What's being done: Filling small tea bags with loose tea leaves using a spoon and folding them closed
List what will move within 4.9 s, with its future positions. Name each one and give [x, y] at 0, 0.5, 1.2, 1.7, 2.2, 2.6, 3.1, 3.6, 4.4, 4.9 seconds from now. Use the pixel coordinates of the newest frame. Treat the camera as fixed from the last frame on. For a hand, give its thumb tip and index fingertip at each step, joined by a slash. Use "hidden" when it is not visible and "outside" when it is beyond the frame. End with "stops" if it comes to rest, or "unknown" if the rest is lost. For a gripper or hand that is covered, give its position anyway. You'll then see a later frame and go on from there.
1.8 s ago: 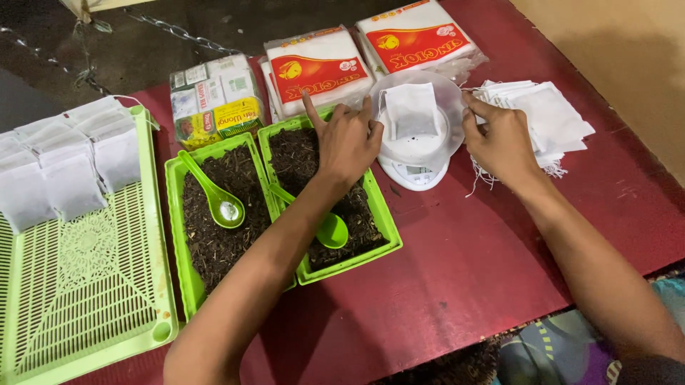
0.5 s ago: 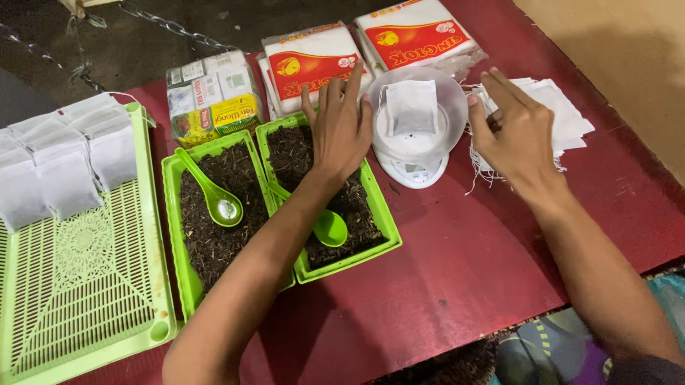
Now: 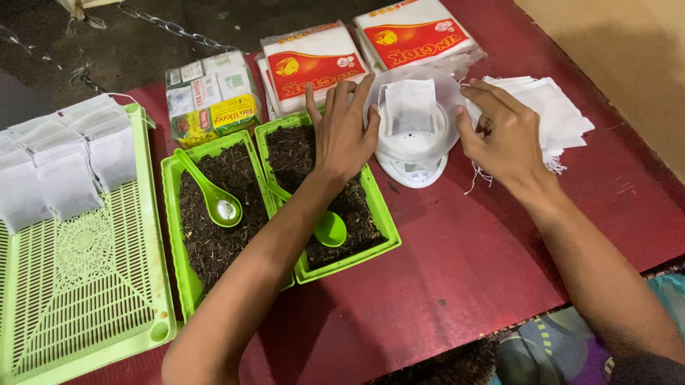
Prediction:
filled white tea bag: [410, 107] [410, 107] [404, 103] [403, 71] [408, 98] [414, 107] [409, 102] [414, 105] [413, 108] [414, 111]
left hand: [373, 110]/[372, 76] [410, 137]/[410, 122] [403, 133]/[403, 129] [399, 120]/[385, 92] [402, 112]/[395, 125] [415, 117]/[412, 100] [404, 112]/[384, 115] [406, 121]/[391, 120] [412, 126]/[389, 126] [412, 126]/[388, 133]
right hand: [462, 108]/[462, 90] [455, 104]/[454, 90] [419, 99]/[421, 80] [416, 71]/[414, 30] [425, 90]/[430, 88] [417, 111]/[413, 94] [420, 109]/[418, 97] [414, 116]/[410, 96] [417, 120]/[423, 112] [419, 109]/[419, 97]

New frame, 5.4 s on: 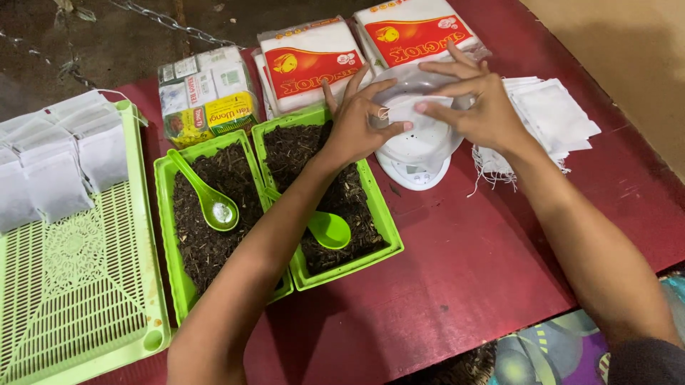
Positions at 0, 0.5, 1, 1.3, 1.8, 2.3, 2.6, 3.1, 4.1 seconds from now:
filled white tea bag: [415, 112] [415, 107] [415, 109] [414, 106] [415, 102] [417, 88] [361, 100] [213, 155] [64, 150]
left hand: [414, 128]/[389, 133] [405, 118]/[388, 124] [396, 118]/[384, 115] [399, 117]/[384, 116] [398, 115]/[387, 113] [399, 95]/[390, 94] [358, 127]/[362, 116] [224, 176]/[219, 163] [76, 157]/[65, 139]
right hand: [419, 109]/[419, 95] [422, 117]/[443, 126] [433, 109]/[436, 104] [432, 111]/[437, 106] [432, 107]/[438, 103] [423, 102]/[422, 83] [366, 117]/[364, 103] [221, 170]/[218, 158] [73, 138]/[68, 132]

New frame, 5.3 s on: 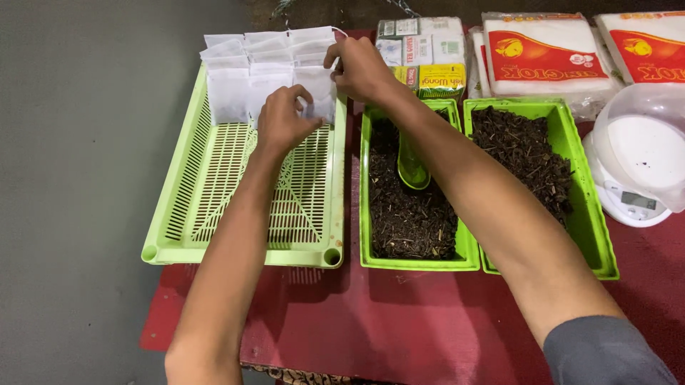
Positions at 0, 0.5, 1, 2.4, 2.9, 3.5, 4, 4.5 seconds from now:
left hand: [322, 122]/[311, 105] [315, 119]/[307, 105] [315, 108]/[309, 98] [307, 109]/[314, 109] [309, 109]/[307, 88] [309, 106]/[304, 91] [304, 101]/[303, 83] [304, 114]/[309, 106]
right hand: [338, 75]/[326, 71] [334, 76]/[322, 65] [329, 85]/[318, 71] [335, 114]/[333, 116] [325, 112]/[323, 91] [315, 105]/[330, 100] [318, 98]/[334, 109] [321, 120]/[327, 113]

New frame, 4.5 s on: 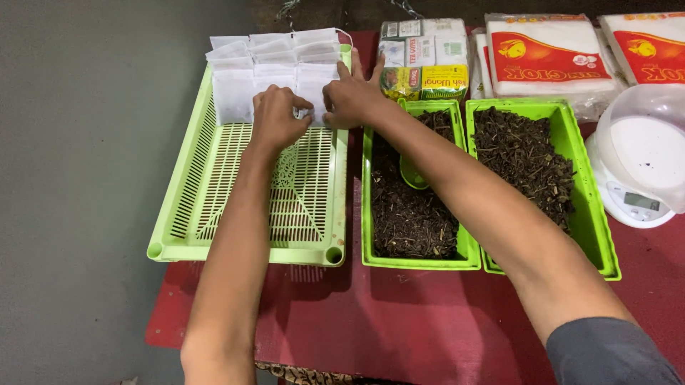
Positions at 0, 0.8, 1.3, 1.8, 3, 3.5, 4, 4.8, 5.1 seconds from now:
left hand: [309, 116]/[314, 107] [347, 85]/[350, 84] [586, 97]/[597, 103] outside outside outside outside outside outside
right hand: [326, 121]/[332, 115] [346, 91]/[356, 99] [593, 107]/[586, 104] outside outside outside outside outside outside

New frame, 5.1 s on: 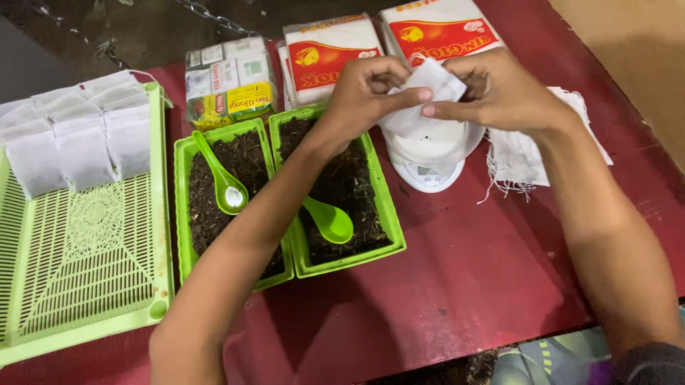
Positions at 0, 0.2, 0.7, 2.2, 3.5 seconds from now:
empty white tea bag: [422, 98] [381, 111] [337, 143] [307, 159] [289, 149]
left hand: [431, 95]/[412, 97] [384, 103]/[379, 101] [328, 132]/[331, 134] [297, 164]/[300, 162] [268, 139]/[275, 122]
right hand: [424, 114]/[421, 102] [392, 121]/[386, 114] [348, 151]/[354, 146] [325, 160]/[327, 158] [327, 149]/[321, 134]

